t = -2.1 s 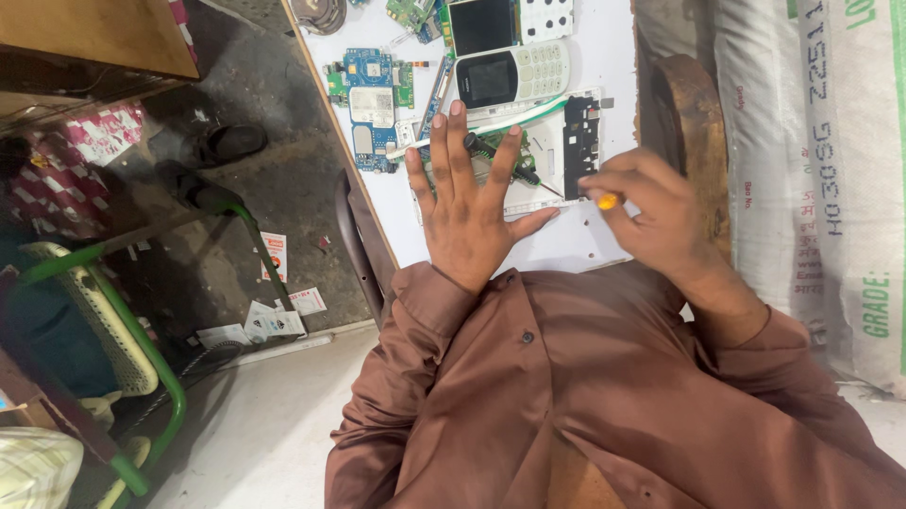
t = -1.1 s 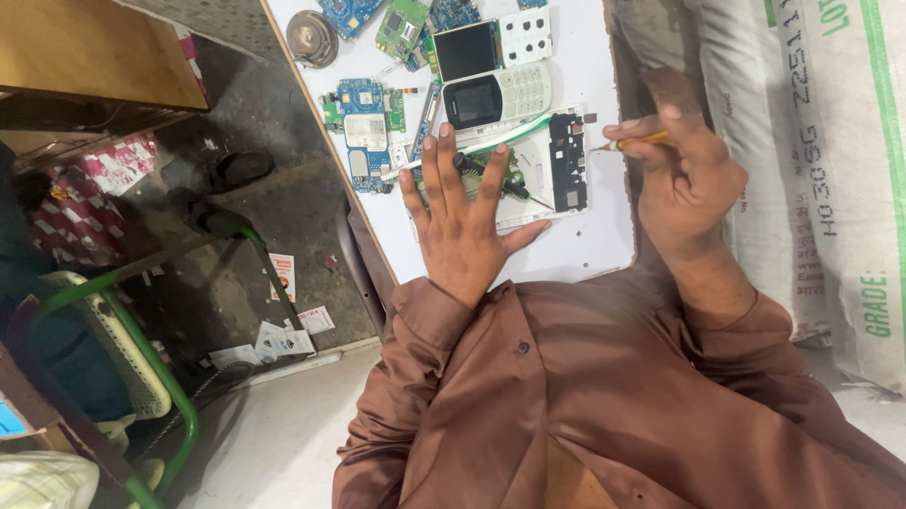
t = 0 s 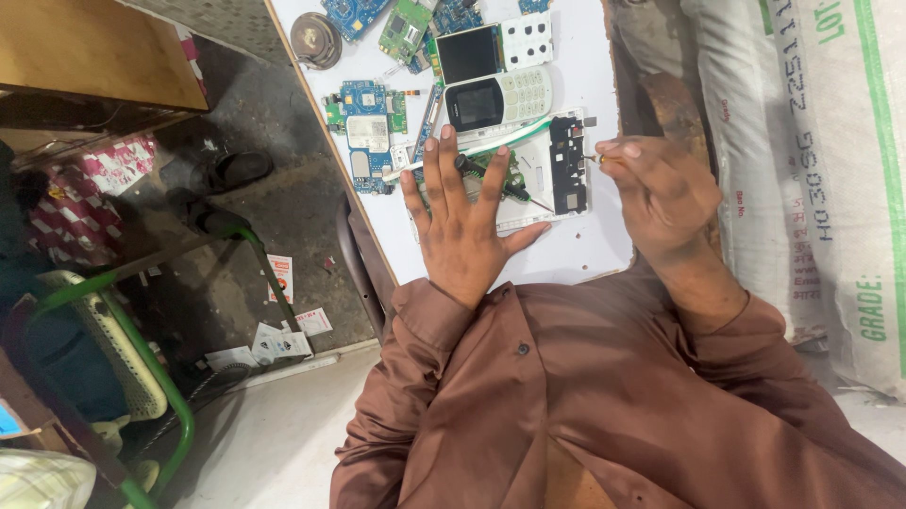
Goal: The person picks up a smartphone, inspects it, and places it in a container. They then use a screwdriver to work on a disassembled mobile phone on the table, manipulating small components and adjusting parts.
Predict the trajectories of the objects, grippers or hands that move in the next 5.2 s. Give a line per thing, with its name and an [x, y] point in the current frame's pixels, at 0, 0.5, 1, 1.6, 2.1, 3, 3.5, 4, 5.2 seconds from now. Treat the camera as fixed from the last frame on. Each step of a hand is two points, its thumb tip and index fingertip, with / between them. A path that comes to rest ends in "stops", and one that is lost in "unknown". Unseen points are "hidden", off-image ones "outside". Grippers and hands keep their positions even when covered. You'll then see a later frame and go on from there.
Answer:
orange precision screwdriver: [604, 160] [586, 166] [587, 160] [602, 157] [600, 153] [603, 158] [603, 156] [605, 155] [660, 135]
right hand: [602, 163]/[627, 143] [603, 163]/[602, 159] [583, 160]/[593, 149] [602, 152]/[614, 145] [591, 150]/[629, 120] [603, 159]/[621, 146] [600, 156]/[614, 143] [605, 153]/[626, 131] [649, 144]/[725, 84]

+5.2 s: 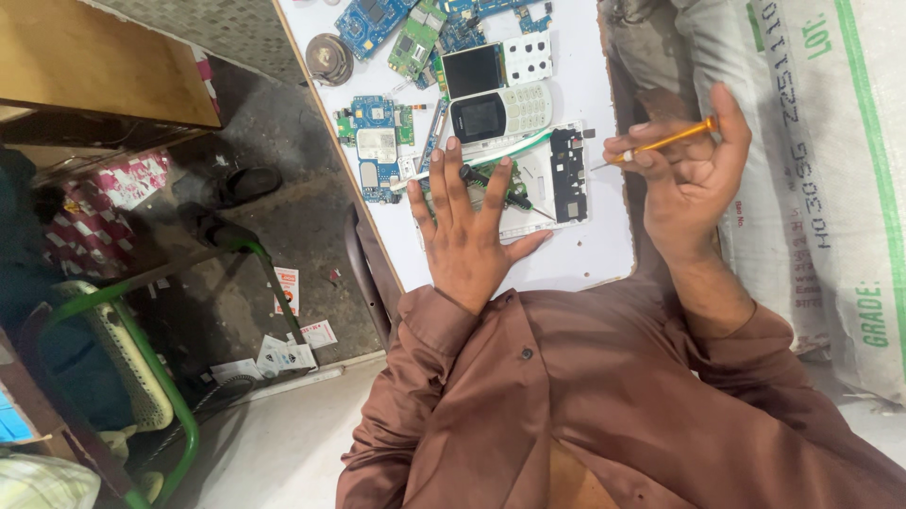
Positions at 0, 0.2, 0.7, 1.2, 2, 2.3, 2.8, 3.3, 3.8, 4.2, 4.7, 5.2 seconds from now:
orange precision screwdriver: [655, 146] [652, 160] [599, 215] [595, 216] [642, 187] [659, 173] [624, 184] [615, 189] [591, 204] [591, 191] [592, 181] [602, 182]
right hand: [645, 154]/[714, 97] [640, 174]/[698, 119] [589, 224]/[624, 191] [586, 225]/[619, 193] [633, 194]/[681, 158] [650, 176]/[709, 145] [618, 186]/[654, 164] [603, 191]/[637, 174] [590, 194]/[599, 191] [599, 195]/[611, 186] [606, 187]/[619, 181] [598, 187]/[620, 178]

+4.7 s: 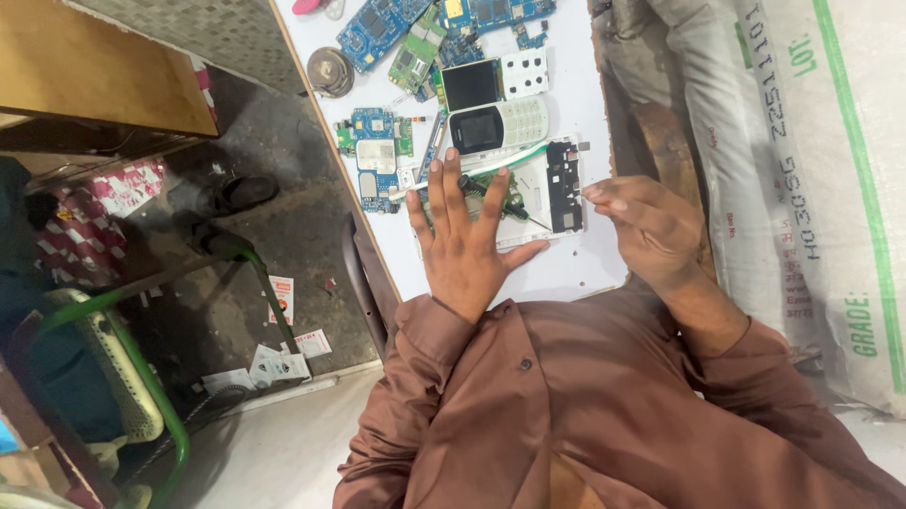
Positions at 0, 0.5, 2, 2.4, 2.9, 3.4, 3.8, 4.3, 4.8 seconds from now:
right hand: [603, 200]/[616, 195] [595, 200]/[617, 192] [608, 205]/[625, 193] [608, 204]/[624, 196] [586, 212]/[605, 205] [587, 207]/[594, 207] [595, 200]/[618, 188] [595, 202]/[620, 187] [598, 192]/[621, 174]

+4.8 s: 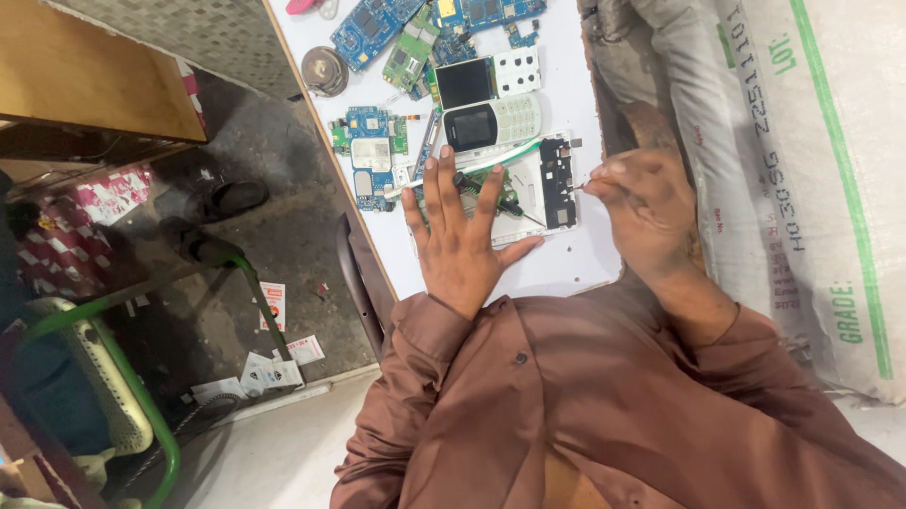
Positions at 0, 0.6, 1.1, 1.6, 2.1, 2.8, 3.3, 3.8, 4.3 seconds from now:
orange precision screwdriver: [587, 187] [584, 187] [593, 181] [587, 180] [589, 179] [597, 186] [596, 189] [602, 189] [617, 183]
right hand: [589, 185]/[610, 165] [594, 189]/[601, 176] [605, 180]/[615, 164] [597, 183]/[607, 163] [600, 179]/[616, 163] [585, 188]/[617, 168] [587, 190]/[617, 168] [592, 193]/[625, 169] [608, 188]/[660, 159]

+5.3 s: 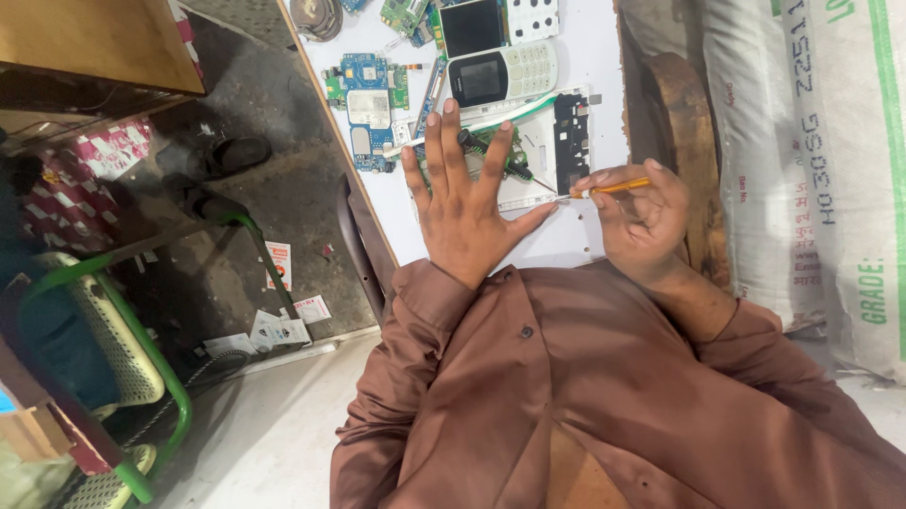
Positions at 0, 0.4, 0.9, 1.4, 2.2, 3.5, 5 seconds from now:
orange precision screwdriver: [607, 188] [601, 192] [623, 180] [636, 167] [631, 142] [593, 149] [585, 149]
right hand: [597, 194]/[647, 160] [593, 197]/[640, 164] [606, 187]/[666, 150] [619, 174]/[680, 133] [624, 148]/[681, 124] [585, 154]/[613, 150] [600, 151]/[595, 148]

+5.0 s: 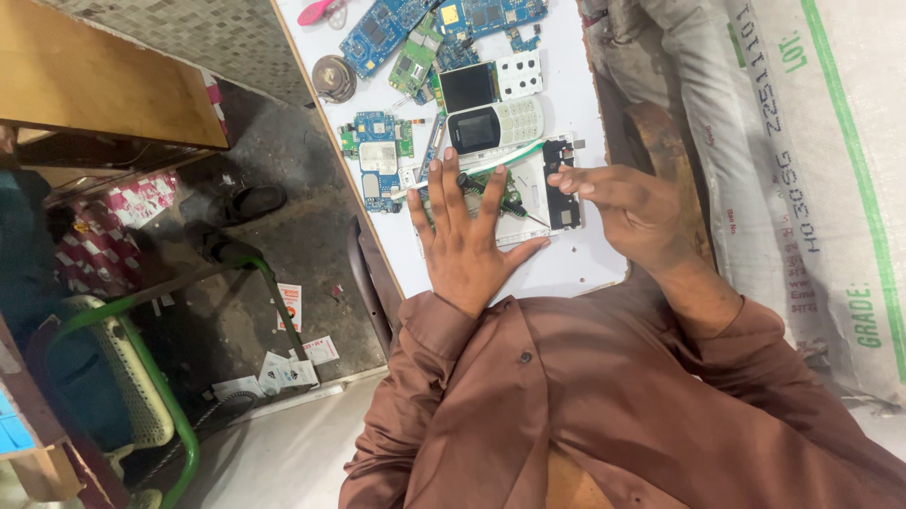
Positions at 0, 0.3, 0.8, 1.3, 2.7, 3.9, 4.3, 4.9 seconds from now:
right hand: [586, 191]/[580, 188] [564, 193]/[575, 178] [576, 194]/[585, 187] [567, 199]/[577, 185] [570, 193]/[580, 179] [583, 194]/[581, 179] [576, 191]/[577, 184] [566, 192]/[574, 182]

